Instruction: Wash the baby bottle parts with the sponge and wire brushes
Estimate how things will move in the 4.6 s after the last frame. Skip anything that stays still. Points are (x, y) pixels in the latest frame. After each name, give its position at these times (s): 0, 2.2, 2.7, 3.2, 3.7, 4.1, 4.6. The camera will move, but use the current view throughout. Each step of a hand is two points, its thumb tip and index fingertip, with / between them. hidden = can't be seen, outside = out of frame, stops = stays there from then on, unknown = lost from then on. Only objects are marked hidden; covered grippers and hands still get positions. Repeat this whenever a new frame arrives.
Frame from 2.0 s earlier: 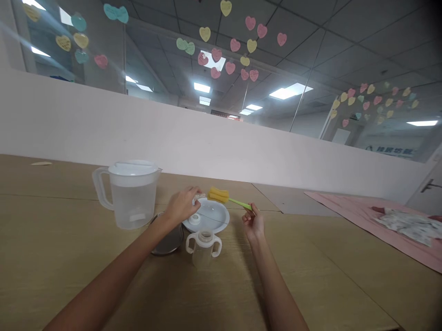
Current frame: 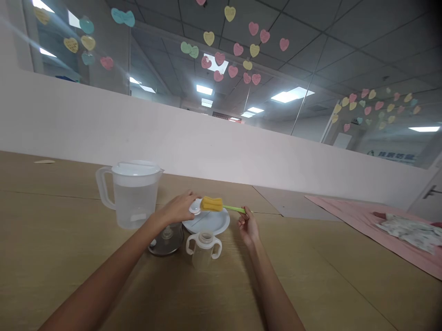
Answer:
yellow sponge brush with green handle: (222, 206) (227, 204) (227, 203) (237, 198) (230, 198) (224, 202) (224, 207)
clear baby bottle with white handles: (204, 248) (204, 248) (204, 248) (209, 229) (199, 197) (196, 198) (199, 206)
white collar with nipple: (195, 207) (167, 236) stops
left hand: (193, 215)/(201, 202) (166, 228)/(173, 227) (210, 232)/(202, 233) (210, 239)/(220, 217) (208, 208)/(206, 188) (200, 205)/(203, 192) (200, 209)/(205, 201)

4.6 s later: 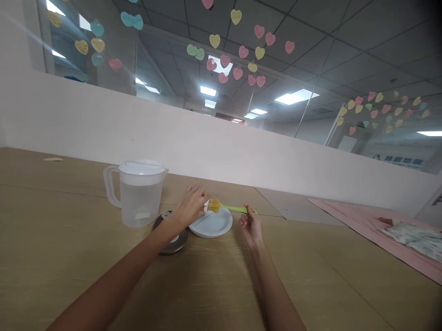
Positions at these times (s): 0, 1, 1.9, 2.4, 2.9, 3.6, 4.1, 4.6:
yellow sponge brush with green handle: (227, 208) hidden (233, 236) stops
clear baby bottle with white handles: (203, 206) (230, 245) (214, 251) stops
clear straw with disc and white weight: (159, 239) (159, 239) (159, 239) (159, 239) (159, 229) (205, 191) (203, 189) (202, 184)
thin wire brush: (206, 216) (206, 216) (206, 216) (206, 216) (213, 210) (229, 163) (220, 169) (220, 170)
left hand: (203, 209)/(209, 201) (238, 252)/(239, 228) (191, 210)/(190, 210) unknown
right hand: (249, 207)/(246, 207) (239, 224)/(239, 223) (237, 214)/(234, 216) (217, 208)/(213, 208) (218, 198)/(216, 200) (252, 167)/(256, 161) (237, 171)/(237, 163) (241, 171)/(242, 165)

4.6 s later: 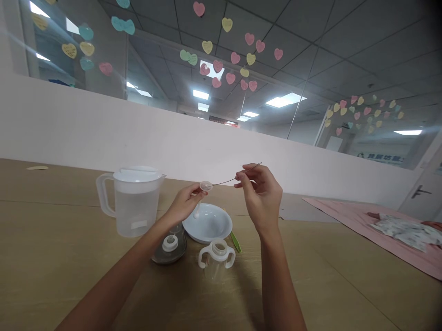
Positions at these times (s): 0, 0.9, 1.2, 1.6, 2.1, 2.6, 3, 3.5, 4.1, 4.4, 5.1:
clear straw with disc and white weight: (204, 190) (209, 194) (208, 189) (212, 192) (215, 192) (207, 186) (199, 191) (210, 198) (211, 210) (215, 218) (209, 220)
thin wire brush: hidden hidden (217, 186) hidden hidden (327, 185) (222, 209) (206, 228) stops
left hand: (206, 192)/(210, 190) (213, 193)/(218, 190) (211, 191)/(216, 187) (216, 194)/(218, 195) (213, 194)/(216, 194) (207, 190)/(207, 187) (202, 189)/(201, 187) (209, 200)/(210, 197) (208, 210)/(203, 209) (178, 231)/(176, 228) (174, 233)/(175, 230)
right hand: (243, 176)/(243, 170) (225, 182)/(223, 181) (214, 186)/(210, 187) (222, 178)/(216, 187) (226, 179)/(217, 182) (377, 185)/(358, 184) (229, 197)/(228, 198) (221, 202)/(218, 196) (213, 209)/(208, 207) (215, 222)/(212, 222) (208, 222)/(204, 224)

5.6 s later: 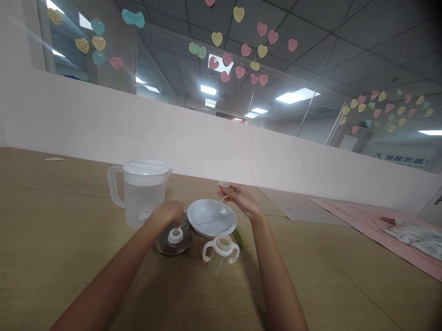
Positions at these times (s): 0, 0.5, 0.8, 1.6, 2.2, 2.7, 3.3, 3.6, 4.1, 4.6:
white collar with nipple: (175, 234) (175, 234) (175, 234) (181, 226) (200, 209) (219, 194) (225, 192) (220, 193) (219, 196) (241, 192)
clear straw with disc and white weight: (224, 194) (226, 213) (224, 218) (223, 229) (222, 244) stops
left hand: (176, 229)/(178, 224) (176, 233)/(178, 225) (177, 233)/(178, 226) (180, 224)/(179, 224) (200, 202)/(199, 206) (214, 194)/(213, 195) (217, 184)/(217, 190) (217, 187)/(217, 190) (215, 199)/(220, 190) (226, 258)/(232, 234)
right hand: (224, 191)/(220, 189) (226, 210)/(220, 209) (222, 216)/(218, 213) (227, 228)/(223, 224) (222, 218)/(216, 211) (210, 202)/(209, 194) (212, 204)/(213, 186) (210, 202)/(209, 189) (212, 196)/(218, 199) (239, 180)/(238, 192)

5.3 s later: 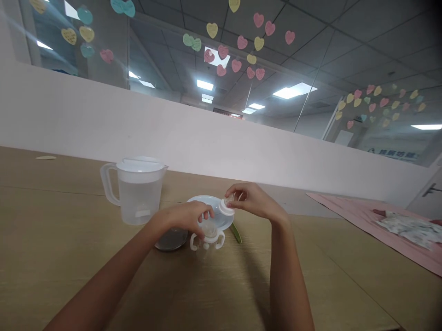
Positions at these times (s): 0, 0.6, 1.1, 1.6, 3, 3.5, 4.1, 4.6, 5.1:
white collar with nipple: (227, 207) (223, 221) (216, 224) (214, 227) (214, 227) (213, 227) (213, 231) (212, 230) (212, 228)
left hand: (207, 242)/(212, 220) (210, 229)/(215, 225) (207, 240)/(214, 222) (207, 247)/(213, 228) stops
right hand: (229, 205)/(226, 201) (229, 217)/(222, 217) (221, 223)/(215, 224) (225, 219)/(211, 226) (209, 219)/(221, 224) (213, 221)/(212, 214) (210, 225)/(211, 212) (209, 224)/(207, 209) (207, 235)/(212, 216)

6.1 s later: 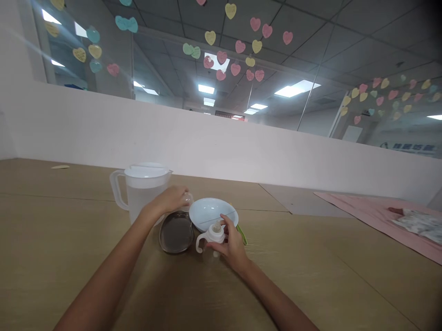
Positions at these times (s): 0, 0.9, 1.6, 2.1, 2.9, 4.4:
right hand: (208, 244)/(220, 217) (211, 236)/(220, 217) (212, 234)/(220, 218) (213, 233)/(220, 220) (212, 238)/(219, 219) (211, 240)/(216, 222)

